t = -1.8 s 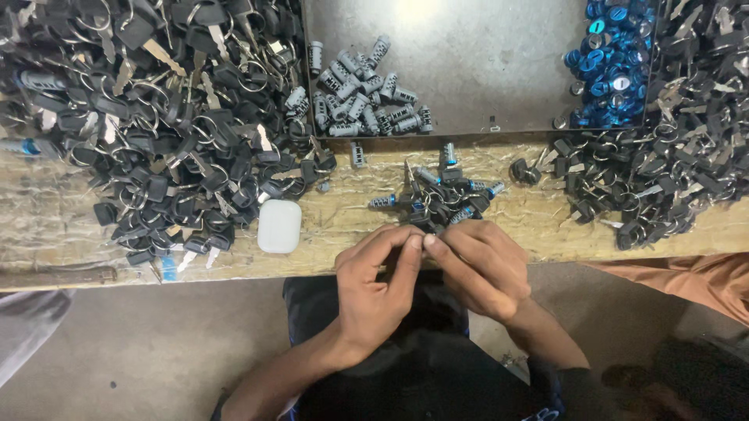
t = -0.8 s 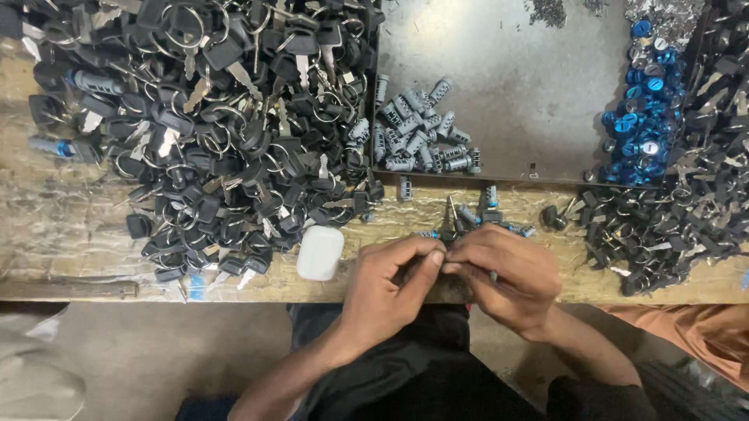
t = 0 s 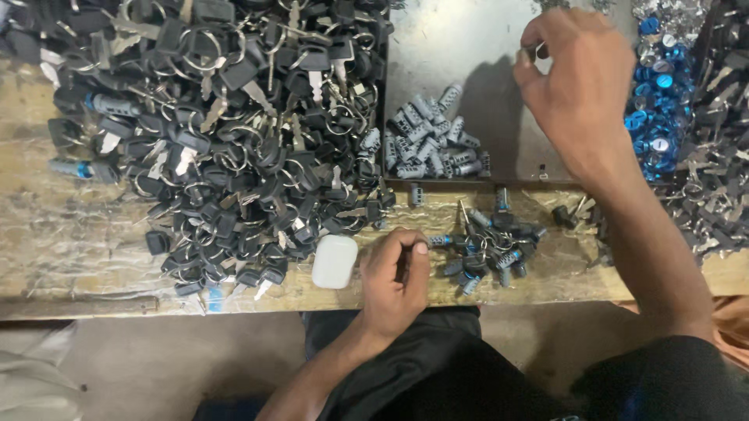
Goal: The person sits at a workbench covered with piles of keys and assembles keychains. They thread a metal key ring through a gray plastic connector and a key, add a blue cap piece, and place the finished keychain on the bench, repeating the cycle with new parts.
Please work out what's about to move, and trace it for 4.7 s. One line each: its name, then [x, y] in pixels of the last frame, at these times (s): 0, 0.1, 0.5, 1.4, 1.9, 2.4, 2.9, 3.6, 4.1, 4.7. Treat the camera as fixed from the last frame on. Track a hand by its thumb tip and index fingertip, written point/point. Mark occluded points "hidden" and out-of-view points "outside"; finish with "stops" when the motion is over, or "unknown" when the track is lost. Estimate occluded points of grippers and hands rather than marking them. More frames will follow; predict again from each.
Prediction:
gray lock cylinder: [542, 51] [526, 76] [465, 278] [463, 281] [465, 282] [475, 305] [387, 246] [395, 257] [411, 270] [451, 355]
blue round cap: hidden hidden hidden hidden hidden hidden hidden [547, 148] [552, 196] hidden
left hand: [422, 243]/[421, 247] [422, 243]/[421, 247] [450, 271]/[458, 279] [450, 277]/[449, 283] [458, 283]/[452, 284] [491, 316]/[482, 291] [384, 245]/[382, 235] [398, 260]/[394, 247] [419, 269]/[420, 259] [463, 347]/[463, 330]
right hand: [513, 66]/[518, 47] [524, 81]/[536, 60] [479, 282]/[477, 265] [479, 287]/[493, 271] [474, 293]/[495, 276] [480, 300]/[511, 298] [607, 120]/[619, 109] [594, 143]/[598, 138] [549, 213]/[555, 202] [451, 359]/[476, 333]

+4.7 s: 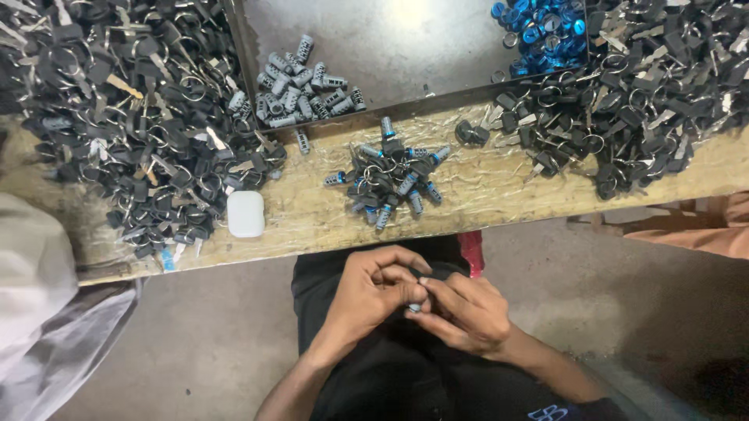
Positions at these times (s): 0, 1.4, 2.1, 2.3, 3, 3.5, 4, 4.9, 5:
gray lock cylinder: [415, 304] [362, 198] hidden hidden hidden hidden [375, 218] stops
blue round cap: hidden [366, 197] [357, 211] [366, 194] hidden hidden [382, 208] stops
black-headed keys on a ring: hidden [383, 198] [378, 201] [378, 195] [400, 180] [381, 178] stops
small metal shutter piece: hidden hidden hidden hidden hidden hidden outside [413, 182] [410, 185]
left hand: [415, 291]/[417, 275] [371, 206]/[371, 187] [353, 215]/[353, 192] [354, 207]/[359, 176] [387, 199]/[396, 152] [387, 201]/[378, 163] [345, 185]/[349, 177] [402, 190]/[404, 181] [397, 187]/[402, 183]
right hand: [416, 308]/[430, 276] [408, 199]/[408, 190] [385, 203]/[384, 206] [379, 193]/[379, 195] [499, 155]/[482, 140] outside outside [431, 180]/[424, 177] [426, 188]/[420, 182]

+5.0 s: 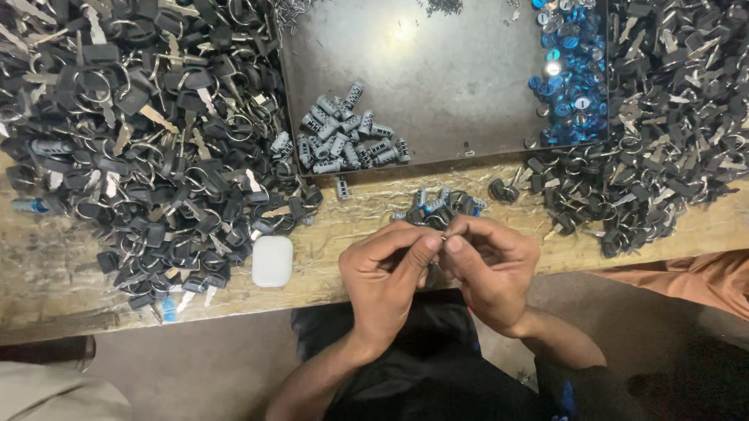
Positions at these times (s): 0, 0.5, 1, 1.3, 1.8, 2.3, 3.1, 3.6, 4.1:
small metal shutter piece: [444, 237] [420, 236] [422, 226] [425, 226] [389, 231] [375, 240] [411, 264] [433, 275] [399, 255]
left hand: [436, 241]/[439, 237] [414, 235]/[419, 233] [416, 229]/[420, 227] [419, 228]/[425, 224] [386, 233]/[389, 234] [372, 244]/[381, 247] [401, 259]/[402, 264] [428, 271]/[425, 274] [396, 252]/[394, 257]
right hand: [456, 240]/[450, 233] [426, 246]/[419, 219] [432, 240]/[430, 222] [432, 237]/[433, 219] [495, 96]/[494, 89] [467, 50]/[444, 43] [434, 281]/[430, 275] [445, 278]/[438, 277] [441, 231]/[438, 217]

